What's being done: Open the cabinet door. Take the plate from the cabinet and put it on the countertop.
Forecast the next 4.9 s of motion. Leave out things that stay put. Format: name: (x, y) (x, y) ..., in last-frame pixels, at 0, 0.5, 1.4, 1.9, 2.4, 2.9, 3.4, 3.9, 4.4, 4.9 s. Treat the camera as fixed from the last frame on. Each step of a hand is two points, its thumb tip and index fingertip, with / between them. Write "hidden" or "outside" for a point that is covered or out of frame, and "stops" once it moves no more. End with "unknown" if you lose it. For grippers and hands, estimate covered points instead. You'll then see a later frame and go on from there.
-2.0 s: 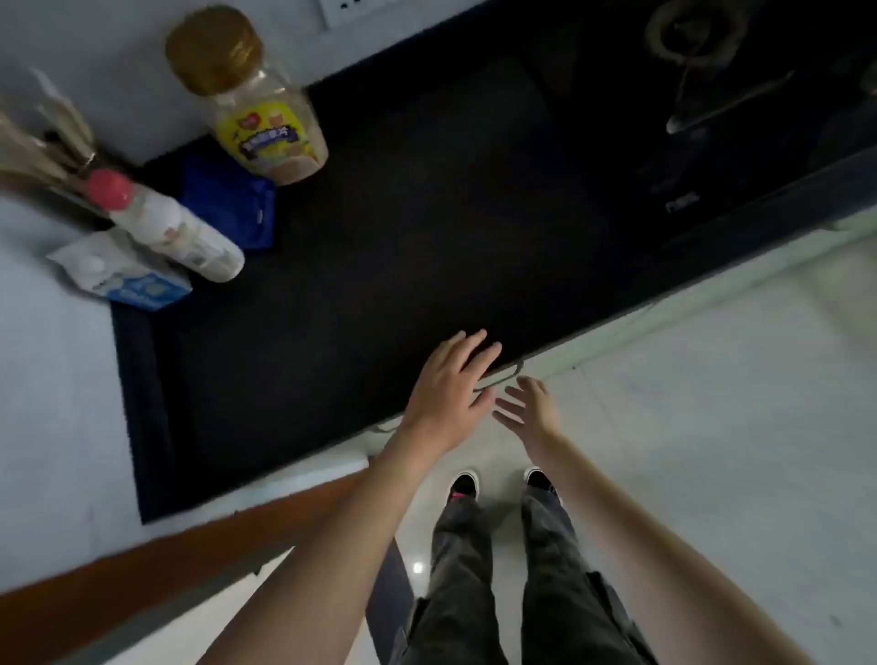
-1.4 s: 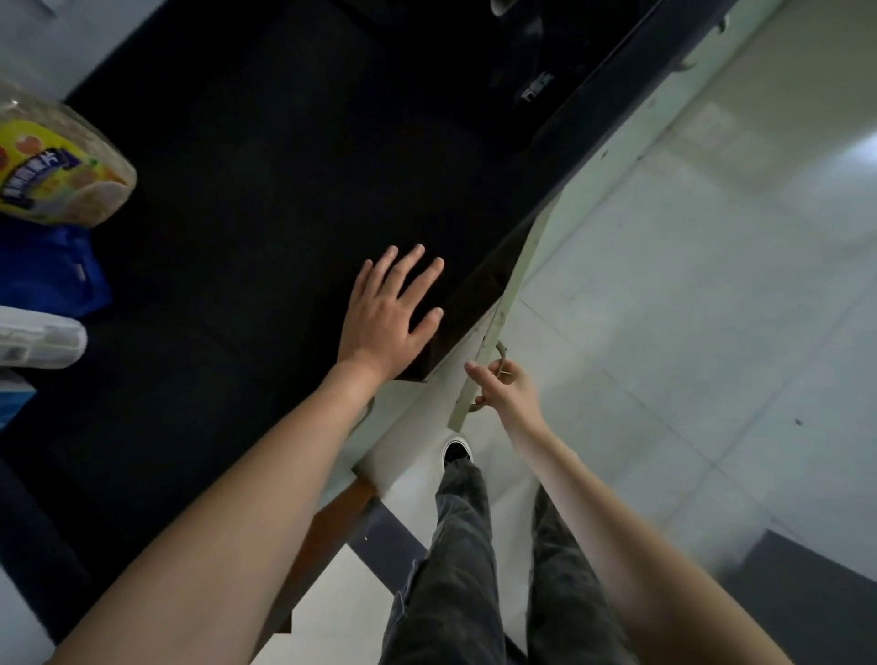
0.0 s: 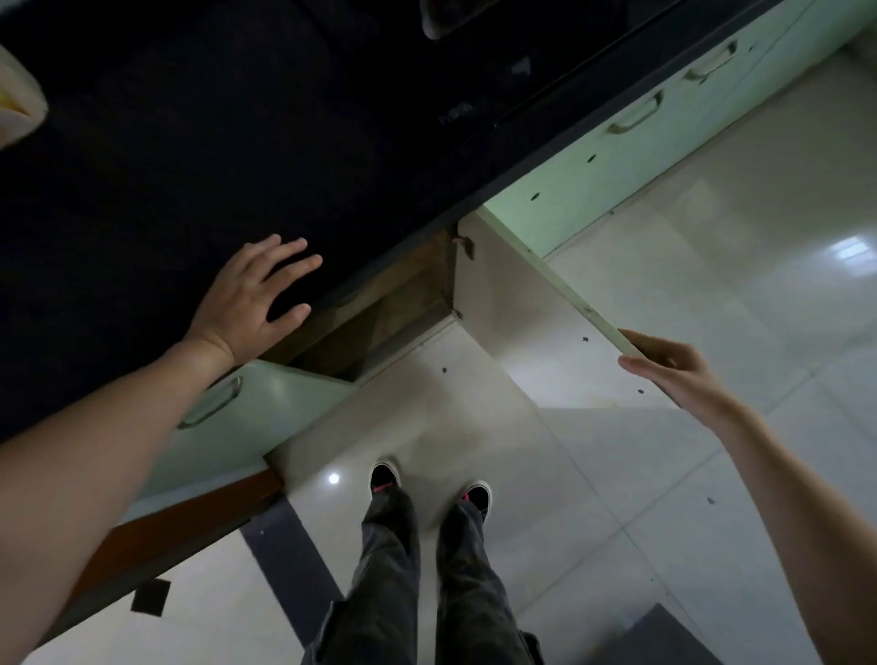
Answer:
light green cabinet door: (551, 322) (513, 339) stops
light green cabinet door: (240, 418) (240, 418) (147, 461) (150, 564) (127, 620) (113, 627) (120, 626) stops
white plate with "Life" lettering: hidden hidden hidden (208, 384) (208, 384) (208, 384) (208, 384) (208, 384) (221, 363) (224, 372)
left hand: (307, 302)/(315, 259) (238, 315)/(240, 284) (154, 428)/(183, 419) (195, 602)/(193, 609) outside outside outside (303, 465)/(293, 452) (197, 378)/(184, 375) (211, 393)/(199, 386)
right hand: (620, 359)/(611, 335) (457, 332)/(463, 291) (162, 395)/(118, 371) (165, 390)/(121, 368) (156, 398)/(115, 371) (167, 388)/(127, 361) (216, 452)/(198, 422) (344, 395)/(330, 388) (258, 323)/(256, 319) (270, 338)/(257, 333)

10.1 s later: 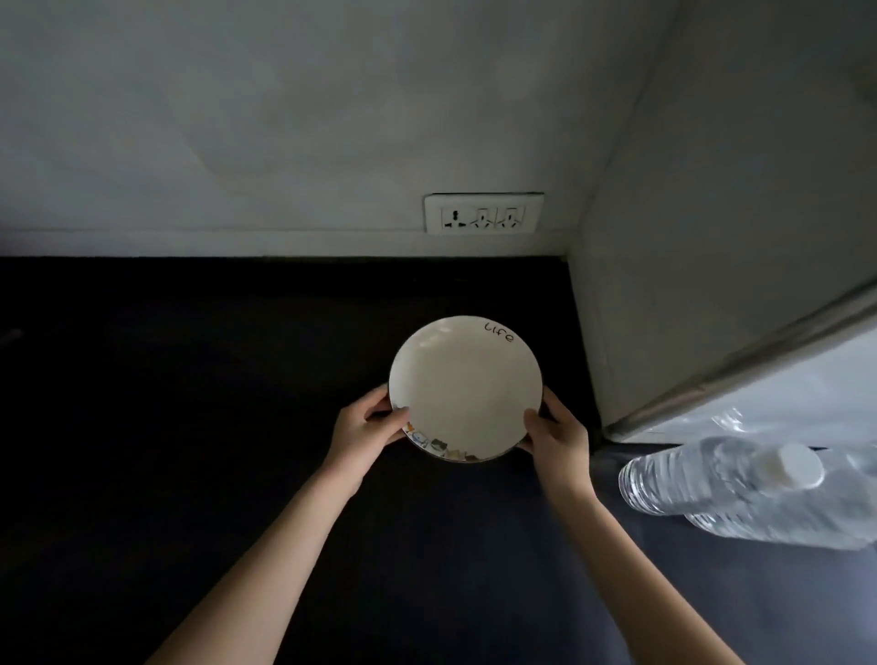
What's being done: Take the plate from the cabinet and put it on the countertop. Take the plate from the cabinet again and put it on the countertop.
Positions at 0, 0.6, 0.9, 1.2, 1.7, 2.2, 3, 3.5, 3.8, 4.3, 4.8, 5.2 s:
white plate with "Life" lettering: (466, 388) (474, 335) (474, 327) stops
left hand: (411, 411)/(406, 380) (424, 356)/(417, 331) (427, 350)/(419, 324) (413, 354)/(402, 337) outside outside outside unknown
right hand: (527, 416)/(532, 380) (534, 360)/(528, 326) (534, 352)/(523, 321) (546, 350)/(550, 337) outside outside outside outside outside outside outside outside

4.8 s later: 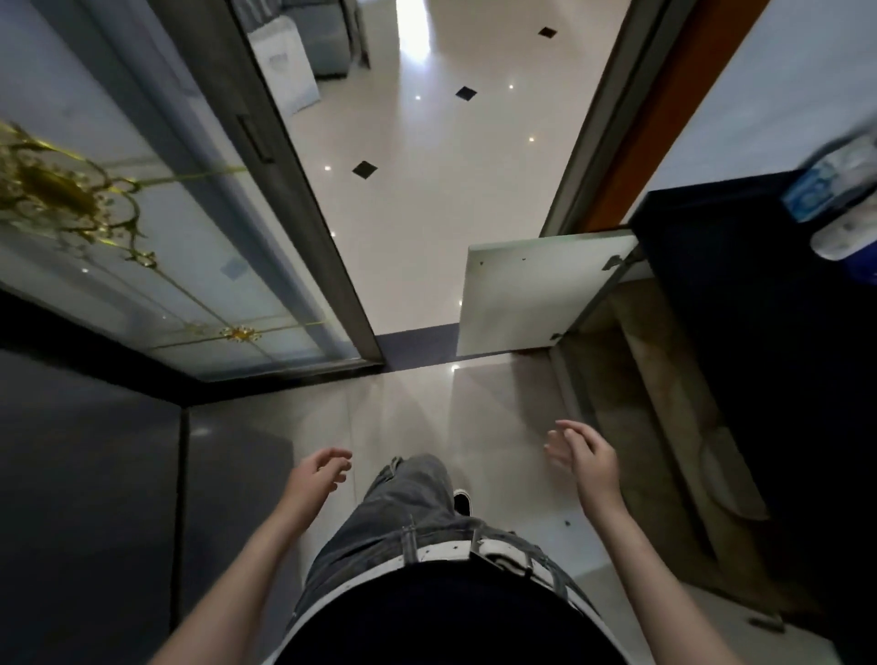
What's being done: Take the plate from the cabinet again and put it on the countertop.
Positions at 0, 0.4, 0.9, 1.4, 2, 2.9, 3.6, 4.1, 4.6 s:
white plate with cartoon rim pattern: (733, 473) (733, 473) (733, 473) (733, 473) (730, 469) (712, 525) outside outside outside
left hand: (341, 466)/(354, 465) (445, 342)/(455, 346) (573, 379)/(577, 386) (673, 444)/(685, 449) (712, 445)/(725, 438) (664, 465)/(709, 458) (529, 654)/outside outside outside
right hand: (567, 434)/(554, 428) (609, 444)/(598, 434) (661, 533)/(663, 520) (709, 522)/(713, 513) (725, 502)/(743, 504) (645, 585)/(692, 612) outside outside outside

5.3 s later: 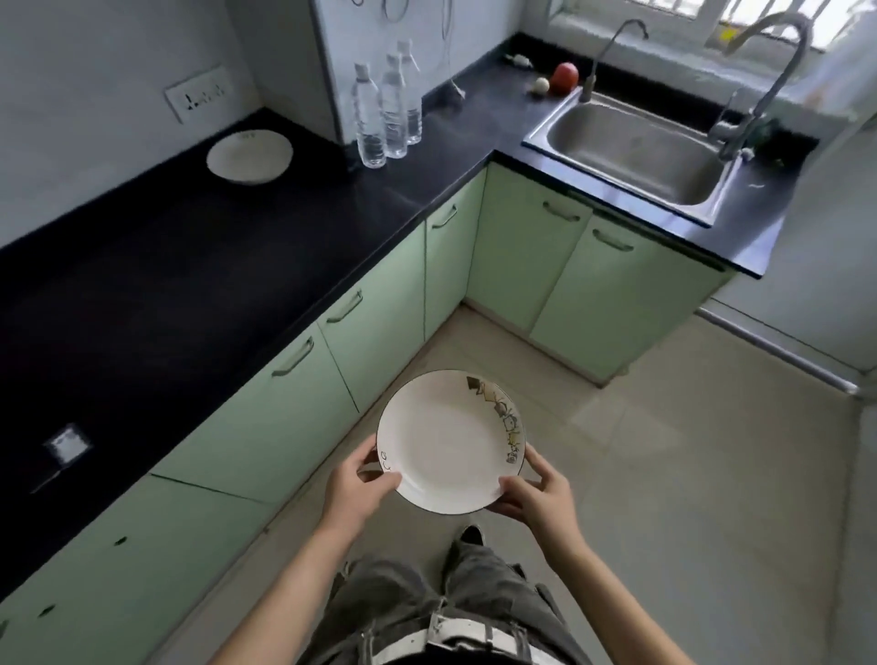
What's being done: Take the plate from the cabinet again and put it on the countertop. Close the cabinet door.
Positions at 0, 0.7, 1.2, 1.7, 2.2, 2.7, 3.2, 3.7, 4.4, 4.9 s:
white plate with cartoon rim pattern: (451, 441) (295, 251) (203, 190) (176, 189) (173, 194) (171, 196) (176, 195) (176, 195) hidden hidden
left hand: (398, 481)/(397, 437) (281, 303)/(260, 279) (199, 236)/(168, 209) (173, 229)/(145, 227) (166, 231)/(139, 227) (162, 228)/(137, 229) (176, 240)/(175, 233) (404, 404)/(400, 396) outside outside
right hand: (501, 488)/(512, 438) (347, 258)/(339, 235) (248, 197)/(237, 183) (221, 196)/(203, 172) (216, 199)/(204, 187) (213, 199)/(205, 191) (243, 194)/(236, 205) (307, 315)/(318, 324) (277, 556)/(296, 560) outside

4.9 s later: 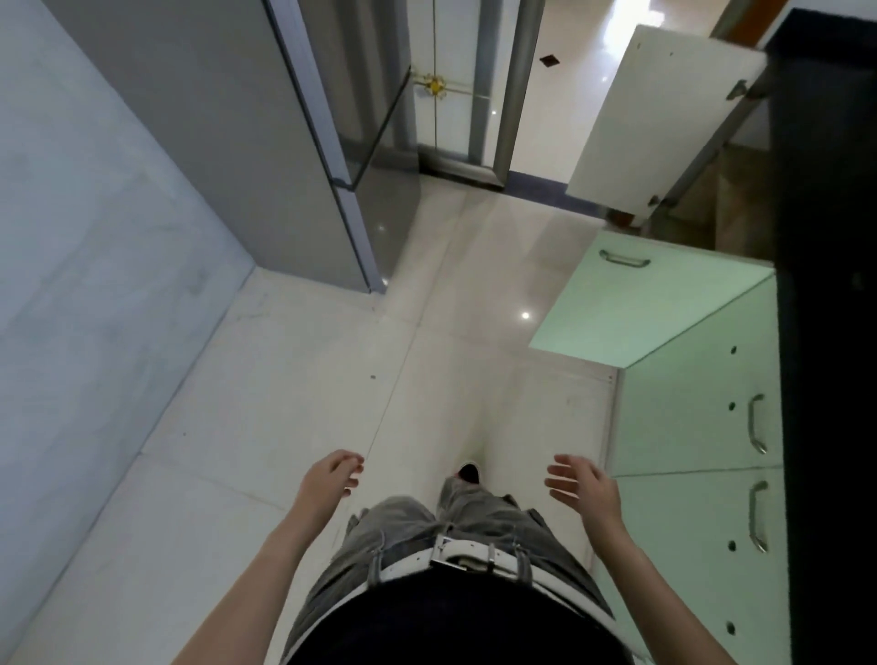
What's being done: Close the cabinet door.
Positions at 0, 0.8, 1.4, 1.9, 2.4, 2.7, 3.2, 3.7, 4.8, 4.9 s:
light green cabinet door: (637, 295) (637, 295) (637, 295) (637, 295) (637, 295) (637, 295) (647, 261) (715, 217) (763, 190) (763, 190)
left hand: (352, 463)/(365, 468) (393, 152)/(399, 159) (504, 80)/(510, 83) (623, 50)/(623, 55) (768, 93)/(771, 108) (795, 167)/(825, 181) (798, 180)/(824, 198) (796, 183)/(824, 197) (810, 175)/(827, 190) (821, 155)/(833, 168)
right hand: (571, 464)/(553, 466) (551, 187)/(536, 190) (624, 125)/(610, 126) (672, 129)/(665, 119) (701, 181)/(717, 168) (706, 238)/(714, 257) (698, 226)/(724, 245) (751, 199)/(751, 234) (747, 191)/(758, 190) (759, 171)/(773, 162)

